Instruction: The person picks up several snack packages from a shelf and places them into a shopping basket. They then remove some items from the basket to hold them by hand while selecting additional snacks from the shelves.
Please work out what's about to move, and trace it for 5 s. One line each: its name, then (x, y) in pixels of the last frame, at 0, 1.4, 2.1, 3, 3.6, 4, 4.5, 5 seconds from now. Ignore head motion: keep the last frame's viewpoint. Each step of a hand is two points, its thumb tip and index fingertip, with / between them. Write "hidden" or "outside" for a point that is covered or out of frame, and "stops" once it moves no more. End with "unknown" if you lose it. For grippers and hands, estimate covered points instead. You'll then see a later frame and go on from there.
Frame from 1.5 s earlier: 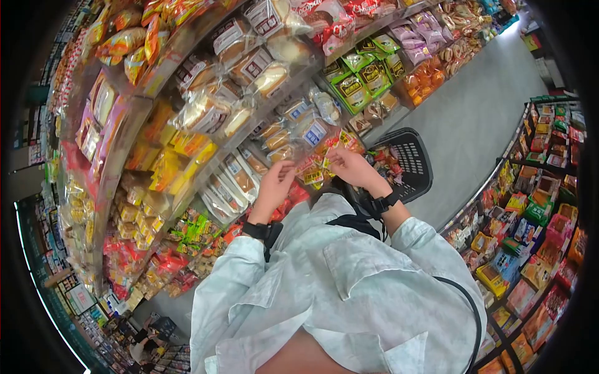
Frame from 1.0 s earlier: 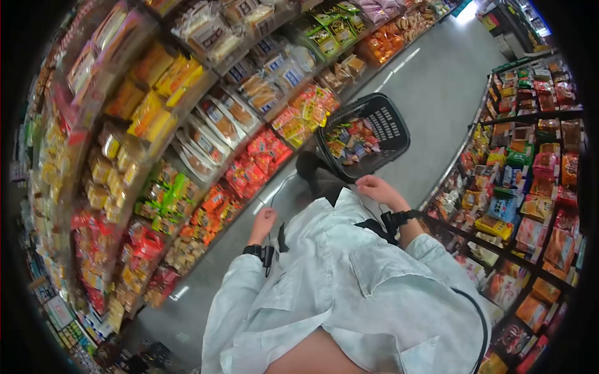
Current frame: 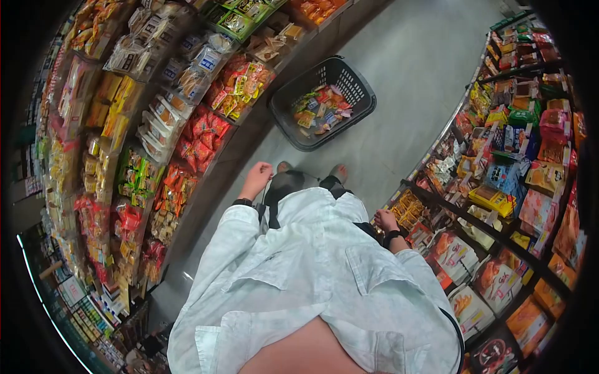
round rice cracker pack with red edges: hidden hidden hidden (319, 66) (264, 143) (252, 224) (243, 265) (220, 264)
green snack packet: hidden hidden hidden (300, 89) (280, 175) (277, 207) (227, 242) (204, 236)
green snack packet with orange print: hidden hidden hidden (301, 102) (297, 163) (294, 218) (255, 253) (229, 276)
left hand: (269, 170)/(270, 169) (312, 154)/(293, 149) (310, 147)/(293, 140) (284, 127)/(284, 131) (259, 141)/(259, 127) (244, 228)/(243, 207) (232, 260)/(234, 248) (210, 262)/(213, 249)
right hand: (375, 209)/(378, 213) (318, 95)/(322, 93) (310, 109)/(312, 103) (315, 99)/(311, 88) (307, 176)/(287, 167) (301, 208)/(282, 204) (244, 253)/(229, 246) (209, 244)/(204, 238)

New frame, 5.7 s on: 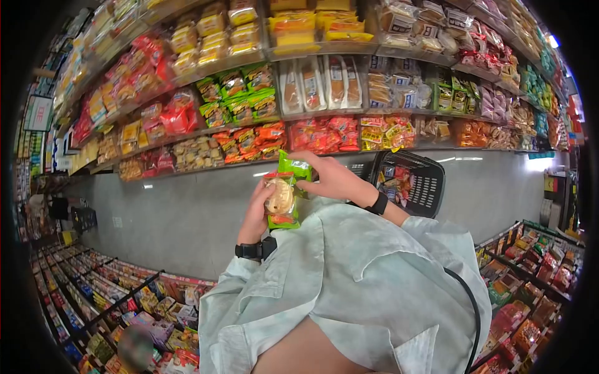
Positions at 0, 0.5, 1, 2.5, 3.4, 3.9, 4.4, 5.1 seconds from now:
round rice cracker pack with red edges: (280, 195) (286, 157) (201, 171) (238, 124) (185, 161) (203, 166) (248, 221) (312, 265)
green snack packet: (296, 169) (318, 148) (268, 118) (265, 114) (265, 114) (265, 114) hidden hidden
green snack packet with orange print: (284, 216) (280, 177) (202, 189) (278, 108) (246, 103) (246, 103) hidden hidden
left hand: (273, 185)/(279, 172) (282, 143)/(288, 143) (193, 163)/(201, 157) (226, 121)/(232, 115) (176, 157)/(185, 150) (197, 153)/(209, 153) (245, 206)/(258, 212) (313, 266)/(320, 251)
right hand: (301, 185)/(292, 157) (311, 157)/(306, 130) (241, 121)/(246, 112) (288, 119)/(294, 108) (263, 126)/(269, 110) (216, 191)/(219, 162) (236, 242)/(244, 202) (301, 279)/(320, 254)

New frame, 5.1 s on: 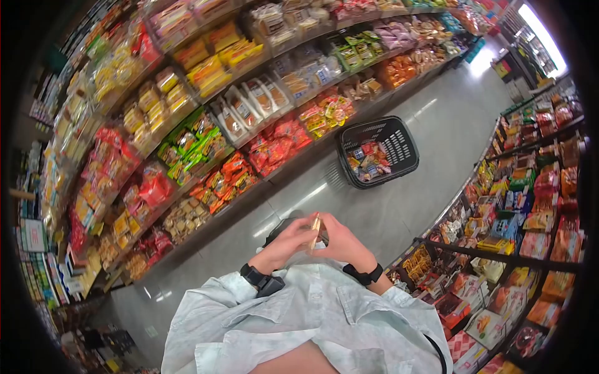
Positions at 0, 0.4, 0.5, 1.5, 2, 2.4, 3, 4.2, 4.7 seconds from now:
round rice cracker pack with red edges: (314, 234) (327, 231) (327, 235) (426, 255) (481, 204) (490, 156) (495, 137) (425, 35) (421, 27)
left hand: (313, 232)/(316, 221) (324, 226)/(328, 220) (325, 228)/(329, 223) (450, 253)/(440, 249) (494, 194)/(488, 193) (501, 148)/(497, 144) (509, 133)/(504, 132) (435, 29)/(431, 28) (432, 22)/(427, 20)
right hand: (311, 252)/(314, 218) (316, 247)/(327, 214) (317, 249)/(328, 216) (436, 264)/(450, 244) (486, 203)/(496, 191) (502, 165)/(505, 154) (508, 134)/(508, 133) (448, 30)/(445, 29) (439, 22)/(434, 20)

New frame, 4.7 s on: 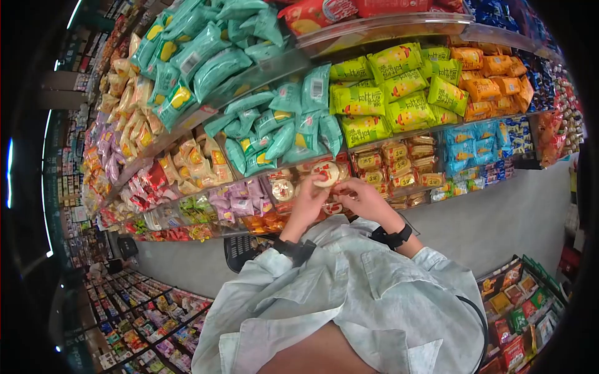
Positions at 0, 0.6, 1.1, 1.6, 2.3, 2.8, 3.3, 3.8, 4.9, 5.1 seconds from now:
round rice cracker pack with red edges: (325, 174) (328, 175) (309, 190) (309, 190) hidden hidden hidden hidden hidden hidden
left hand: (327, 189)/(323, 177) (332, 189)/(327, 163) (301, 219)/(301, 205) (261, 266)/(262, 260) (298, 322)/(296, 320) (284, 325)/(287, 324) (282, 338)/(285, 339) (247, 324)/(250, 323) (220, 291)/(222, 291) (216, 290)/(218, 290)
right hand: (341, 199)/(338, 184) (341, 181)/(345, 154) (336, 215)/(336, 207) (318, 202)/(324, 190) (390, 306)/(391, 305) (356, 294)/(356, 294) (305, 310)/(306, 306) (298, 287)/(298, 289) (265, 291)/(270, 289) (260, 283)/(265, 281)

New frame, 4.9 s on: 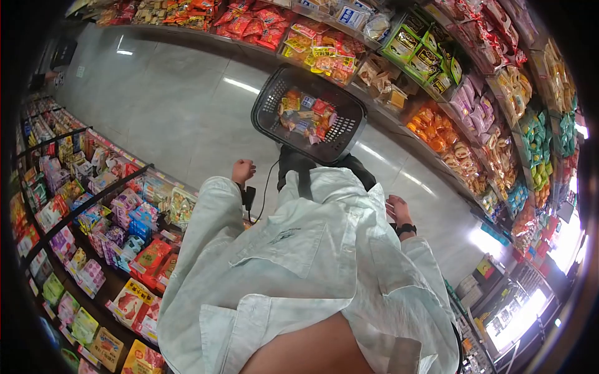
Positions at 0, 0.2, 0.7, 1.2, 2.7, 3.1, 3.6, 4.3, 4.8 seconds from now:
clear bread pack with blue label: hidden hidden (293, 122) (293, 122) (299, 127) (300, 117) (291, 110) (278, 111) (277, 112)
pink snack packet: hidden hidden hidden (322, 113) (322, 113) (315, 109) (313, 131) (302, 127) (301, 128)
left hand: (251, 161)/(252, 162) (256, 158)/(256, 159) (288, 158)/(288, 159) (300, 126)/(300, 125) (299, 128)/(297, 125) (298, 124)/(291, 119) (291, 110)/(287, 109) (280, 109)/(278, 112) (280, 110)/(277, 112)
right hand: (391, 198)/(389, 196) (391, 185)/(388, 184) (366, 144)/(364, 143) (303, 124)/(303, 122) (302, 133)/(299, 118) (300, 125)/(300, 110) (293, 118)/(290, 100) (305, 108)/(299, 95) (307, 116)/(304, 98)

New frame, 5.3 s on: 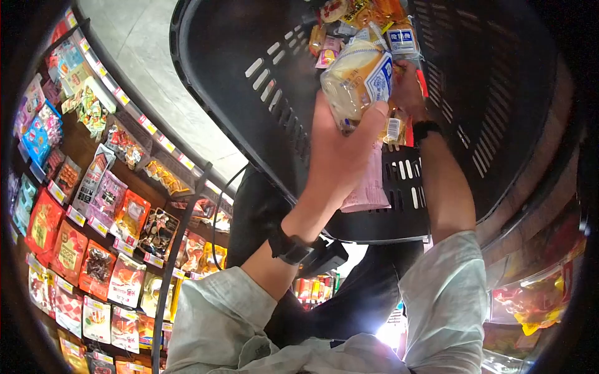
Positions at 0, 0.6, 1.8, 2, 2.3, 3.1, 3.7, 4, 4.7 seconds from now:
clear bread pack with blue label: (358, 78) (360, 77) outside hidden outside hidden outside hidden hidden
pink snack packet: (367, 182) (375, 212) hidden hidden hidden hidden hidden hidden hidden
small yellow snack packet with barcode: (396, 128) (398, 128) outside outside outside outside outside hidden hidden
red snack packet: (419, 84) (420, 86) outside outside outside outside outside hidden hidden
orange snack packet: hidden (406, 87) outside outside outside outside outside hidden hidden
left hand: (382, 106)/(360, 82) (384, 104)/(362, 78) outside unknown
right hand: (378, 80)/(395, 63) (378, 104)/(379, 97) outside outside outside outside outside unknown

